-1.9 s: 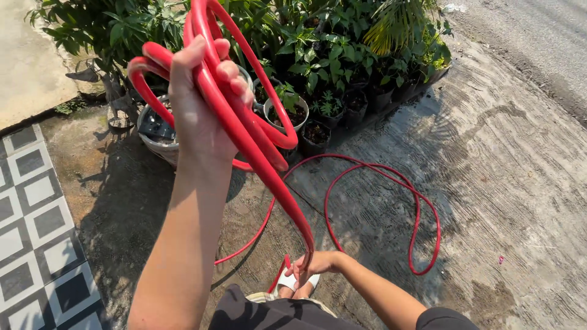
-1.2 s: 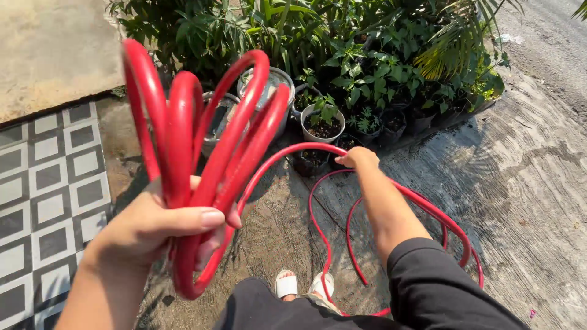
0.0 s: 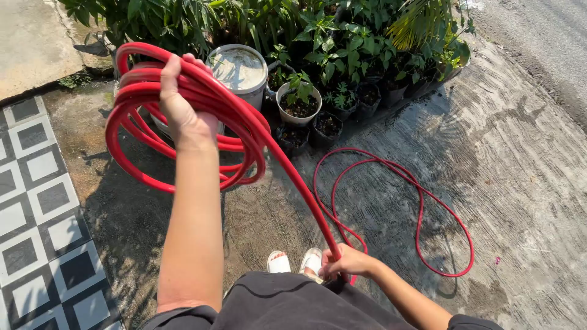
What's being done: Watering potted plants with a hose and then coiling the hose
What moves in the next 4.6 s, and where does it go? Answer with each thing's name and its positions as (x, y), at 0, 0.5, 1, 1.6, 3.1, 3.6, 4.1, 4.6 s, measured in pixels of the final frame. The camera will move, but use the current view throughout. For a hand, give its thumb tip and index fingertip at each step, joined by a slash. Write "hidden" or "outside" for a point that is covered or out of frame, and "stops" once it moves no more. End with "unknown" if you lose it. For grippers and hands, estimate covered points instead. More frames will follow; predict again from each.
red garden hose: (197, 110) (120, 122) (199, 176) (224, 159) (203, 186) (237, 157) (240, 145) (122, 114)
left hand: (175, 59)/(181, 59) (127, 172)/(154, 167) (264, 196)/(255, 190) (222, 136)/(222, 132) (216, 225)/(229, 214) (278, 140)/(266, 138) (224, 120)/(235, 115) (87, 98)/(136, 103)
right hand: (330, 274)/(330, 270) (322, 192)/(323, 194) (250, 126)/(249, 125) (232, 132)/(229, 113) (300, 124)/(307, 120) (247, 130)/(240, 126) (338, 200)/(323, 166) (367, 250)/(369, 248)

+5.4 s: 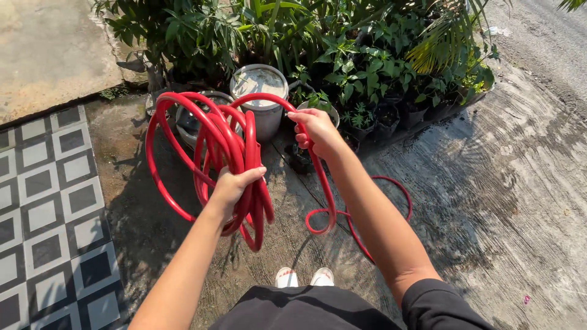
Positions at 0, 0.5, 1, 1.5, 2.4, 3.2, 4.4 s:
red garden hose: (225, 156) (229, 156) (188, 144) (169, 175) (234, 146) (239, 161) (126, 216)
left hand: (269, 171)/(260, 174) (259, 142)/(252, 139) (171, 107)/(193, 84) (117, 207)/(117, 235) (279, 140)/(264, 133) (217, 132)/(238, 136) unknown
right hand: (288, 117)/(291, 120) (253, 140)/(246, 132) (310, 270)/(300, 249) (300, 146)/(310, 152) (247, 172)/(264, 128) (330, 217)/(337, 186) (350, 154)/(358, 154)

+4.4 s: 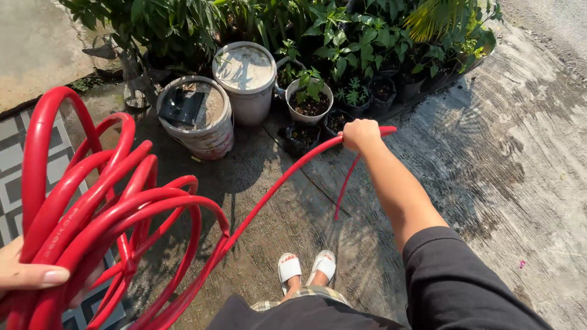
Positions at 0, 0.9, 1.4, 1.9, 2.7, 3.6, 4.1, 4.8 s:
red garden hose: (105, 225) (208, 146) (209, 155) (106, 232) (159, 242) outside outside outside
right hand: (341, 139)/(349, 137) (236, 173)/(235, 142) (300, 229)/(323, 222) (373, 165)/(375, 164) (132, 206)/(102, 206) outside outside outside

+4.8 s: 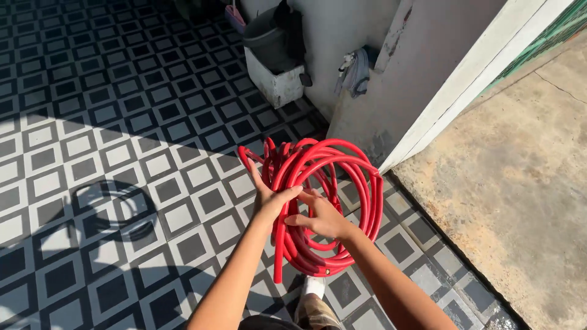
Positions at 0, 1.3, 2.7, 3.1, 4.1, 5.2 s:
red garden hose: (316, 197) (316, 107) (317, 106) (303, 106) (320, 131) (325, 104)
left hand: (304, 190)/(253, 163) (321, 95)/(302, 103) (330, 102)/(326, 106) (315, 104)/(319, 116) (324, 133)/(324, 138) (322, 114)/(324, 91)
right hand: (288, 219)/(291, 212) (341, 71)/(351, 75) (318, 105)/(323, 104) (318, 114)/(319, 98) (329, 123)/(324, 126) (325, 100)/(317, 112)

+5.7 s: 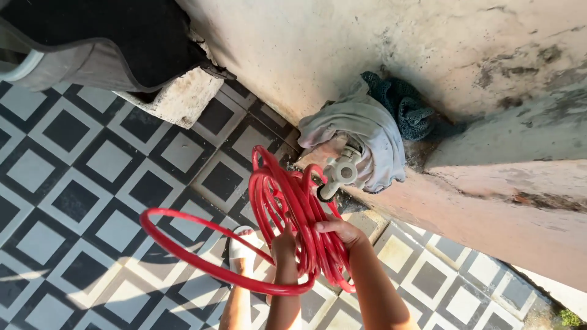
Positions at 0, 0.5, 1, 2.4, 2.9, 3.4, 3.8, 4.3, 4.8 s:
red garden hose: (293, 225) (299, 231) (302, 224) (290, 207) (287, 197) (242, 191) (286, 211) (339, 239) (304, 219)
left hand: (281, 218)/(296, 234) (267, 254)/(276, 258) (225, 221)/(232, 237) (284, 201)/(291, 196) (291, 183)/(287, 178) (225, 185)/(224, 176) (290, 207)/(288, 201) (346, 225)/(344, 222) (315, 205)/(307, 200)
right hand: (315, 229)/(296, 220) (316, 223)/(314, 218) (317, 223)/(308, 215) (289, 169)/(307, 189) (354, 202)/(354, 204) (321, 212)/(326, 197) (352, 240)/(358, 237) (381, 248)/(382, 239) (343, 211)/(337, 187)

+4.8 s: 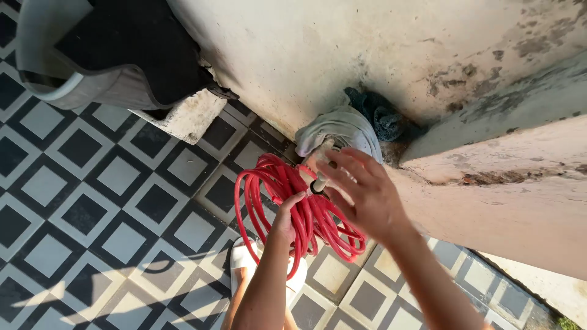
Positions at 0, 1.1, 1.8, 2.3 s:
red garden hose: (298, 209) (176, 207) (28, 167) outside
left hand: (307, 195)/(301, 193) (186, 195)/(206, 189) (18, 142)/(68, 149) outside
right hand: (328, 186)/(321, 164) (265, 181)/(284, 161) (71, 171)/(103, 155) outside

